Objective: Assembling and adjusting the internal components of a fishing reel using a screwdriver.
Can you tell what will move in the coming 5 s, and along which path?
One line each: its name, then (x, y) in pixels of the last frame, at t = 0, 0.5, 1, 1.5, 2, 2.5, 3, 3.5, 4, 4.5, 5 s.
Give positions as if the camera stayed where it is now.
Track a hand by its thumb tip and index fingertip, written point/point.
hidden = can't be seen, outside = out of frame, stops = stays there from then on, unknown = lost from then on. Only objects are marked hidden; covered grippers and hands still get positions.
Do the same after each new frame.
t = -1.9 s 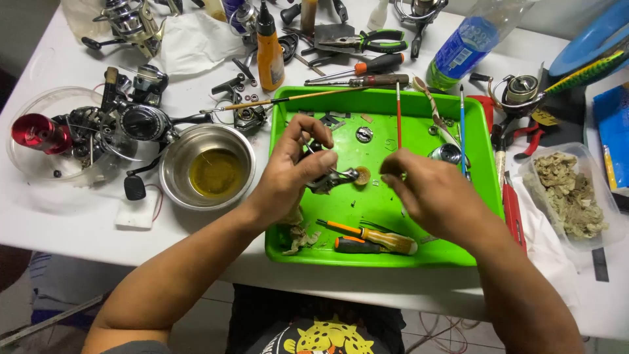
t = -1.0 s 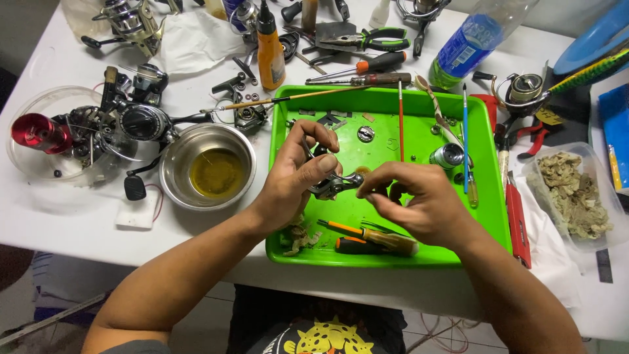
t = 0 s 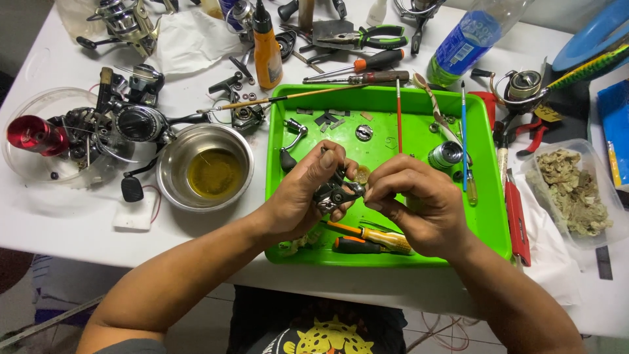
fishing reel rotor with bail arm: (333, 193) (334, 193) (316, 164) (309, 156) (306, 153) (296, 148) (297, 151) (299, 151) (300, 150) (304, 153) (309, 155)
orange-shaft screwdriver with yellowish handle: (374, 236) (374, 236) (374, 236) (365, 234) (364, 236) (392, 171) stops
left hand: (329, 152)/(342, 160) (333, 152)/(344, 162) (301, 127)/(315, 135) (291, 121)/(306, 130) (286, 121)/(304, 126) (272, 114)/(291, 117) (277, 119)/(294, 118) (277, 119)/(295, 120) (279, 118)/(295, 120) (289, 123)/(292, 114) (302, 132)/(294, 116)
right hand: (368, 200)/(370, 199) (368, 195)/(372, 189) (364, 196)/(374, 204) (378, 241)/(383, 233) (379, 245)/(377, 233) (396, 178)/(395, 160) (397, 169)/(400, 159) (400, 168)/(402, 158) (400, 167)/(401, 158) (389, 179)/(397, 164) (399, 160)/(395, 171)

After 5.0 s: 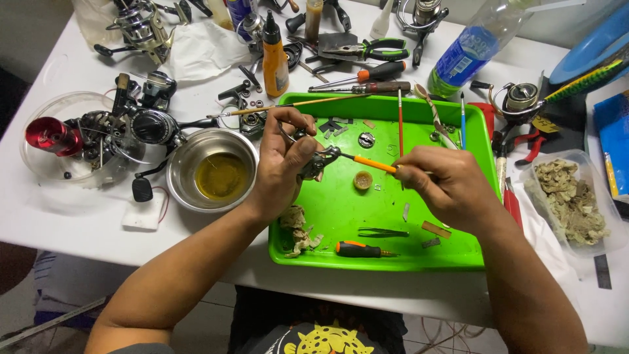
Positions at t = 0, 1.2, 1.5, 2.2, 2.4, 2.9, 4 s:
left hand: (306, 137)/(299, 122) (312, 142)/(301, 119) (312, 140)/(301, 118) (319, 148)/(305, 121) (328, 152)/(310, 123) (288, 127)/(306, 124) (306, 134)/(306, 122)
right hand: (399, 164)/(395, 176) (404, 154)/(404, 186) (394, 166)/(393, 174) (394, 175)/(389, 174) (384, 201)/(384, 165) (392, 189)/(398, 172) (388, 186)/(392, 172)

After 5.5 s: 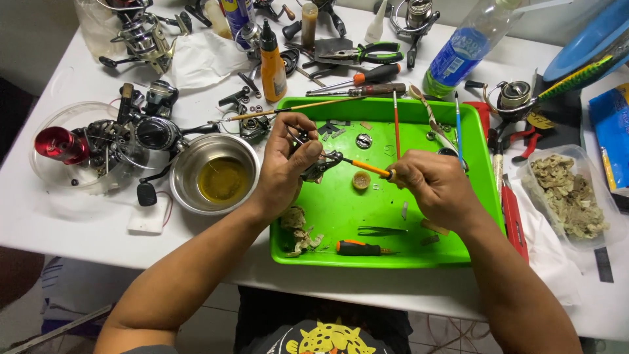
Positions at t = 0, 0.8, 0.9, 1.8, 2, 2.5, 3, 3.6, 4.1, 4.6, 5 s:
fishing reel rotor with bail arm: (314, 162) (313, 159) (313, 158) (311, 153) (310, 153) (309, 150) (308, 147) (335, 182) (340, 188) stops
orange-shaft screwdriver with yellowish handle: (388, 174) (387, 170) (388, 168) (391, 169) (391, 169) (394, 170) (391, 171) (380, 217) stops
left hand: (314, 142)/(308, 125) (312, 138)/(304, 123) (313, 139)/(306, 123) (332, 153)/(309, 127) (334, 154)/(313, 127) (334, 162)/(314, 125) (328, 161)/(304, 114) (354, 198)/(337, 156) (360, 206)/(339, 164) (363, 214)/(338, 165) (367, 219)/(346, 158)
right hand: (400, 161)/(397, 187) (393, 170)/(379, 167) (388, 177)/(381, 163) (387, 172)/(384, 160) (385, 175)/(383, 165) (391, 175)/(386, 162) (391, 182)/(387, 167) (380, 199)/(378, 178) (376, 201)/(376, 195) (377, 202)/(377, 199) (373, 211)/(376, 199)

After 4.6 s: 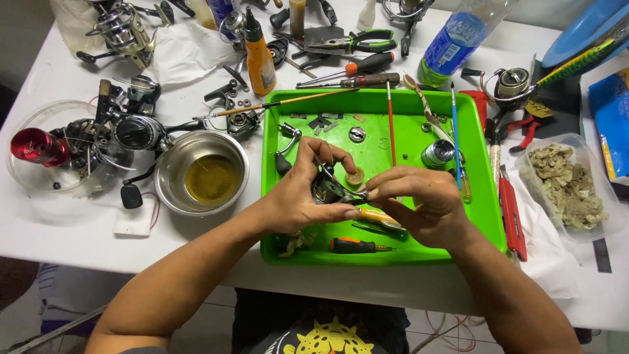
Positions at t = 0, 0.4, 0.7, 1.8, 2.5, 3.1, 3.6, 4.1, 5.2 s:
left hand: (356, 213)/(329, 163) (360, 218)/(337, 156) stops
right hand: (370, 201)/(369, 198) (367, 210)/(369, 198) (369, 214)/(372, 195) (374, 211)/(378, 197) stops

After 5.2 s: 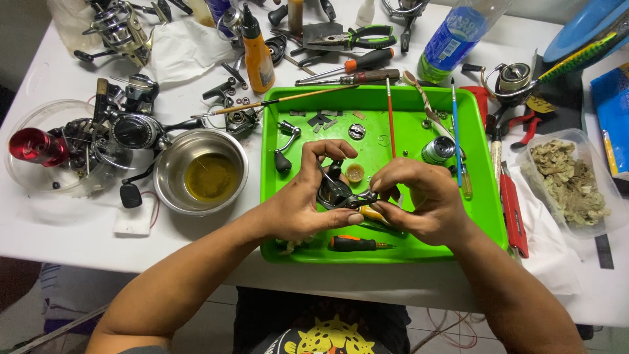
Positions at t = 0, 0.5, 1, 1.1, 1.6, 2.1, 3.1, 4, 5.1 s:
fishing reel rotor with bail arm: (337, 191) (337, 191) (337, 191) (337, 191) (336, 189) (335, 189) (294, 145) (304, 160) (306, 160)
orange-shaft screwdriver with yellowish handle: (372, 213) (372, 213) (372, 213) (372, 213) (372, 213) (372, 213) (412, 160) (401, 180) (400, 168)
left hand: (356, 214)/(339, 155) (356, 213)/(339, 155) (355, 212)/(339, 155) (353, 213)/(337, 157) (349, 200)/(343, 161) (354, 210)/(340, 164) (315, 159)/(288, 118) (332, 175)/(296, 131) (335, 172)/(303, 128)
right hand: (371, 204)/(374, 189) (370, 203)/(375, 191) (372, 203)/(374, 188) (371, 202)/(376, 188) (369, 206)/(374, 194) (367, 204)/(372, 186) (423, 174)/(422, 164) (414, 186)/(401, 196) (403, 185)/(415, 157)

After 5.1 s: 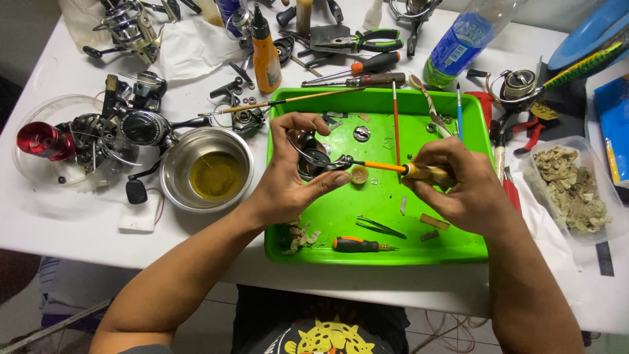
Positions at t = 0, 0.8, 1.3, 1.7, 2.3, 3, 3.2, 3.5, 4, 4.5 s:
fishing reel rotor with bail arm: (314, 159) (318, 161) (321, 164) (324, 167) (330, 172) (331, 172) (332, 172) (332, 174) (336, 178) (337, 178)
orange-shaft screwdriver with yellowish handle: (406, 170) (391, 172) (389, 174) (385, 175) (392, 182) (391, 184) (390, 182) (390, 186) (394, 187) (388, 186)
left hand: (342, 172)/(312, 127) (346, 171)/(312, 127) (348, 178)/(316, 134) (351, 180)/(318, 136) (354, 184)/(324, 144) (355, 185)/(326, 146) (353, 185)/(326, 145) (354, 187)/(327, 147) (361, 197)/(333, 150) (355, 194)/(333, 154)
right hand: (408, 187)/(421, 160) (395, 176)/(385, 173) (388, 180)/(385, 174) (383, 179)/(382, 175) (381, 185)/(382, 181) (382, 185)/(379, 180) (375, 187)/(375, 176) (383, 188)/(379, 183) (378, 186)/(369, 181) (374, 185)/(376, 185)

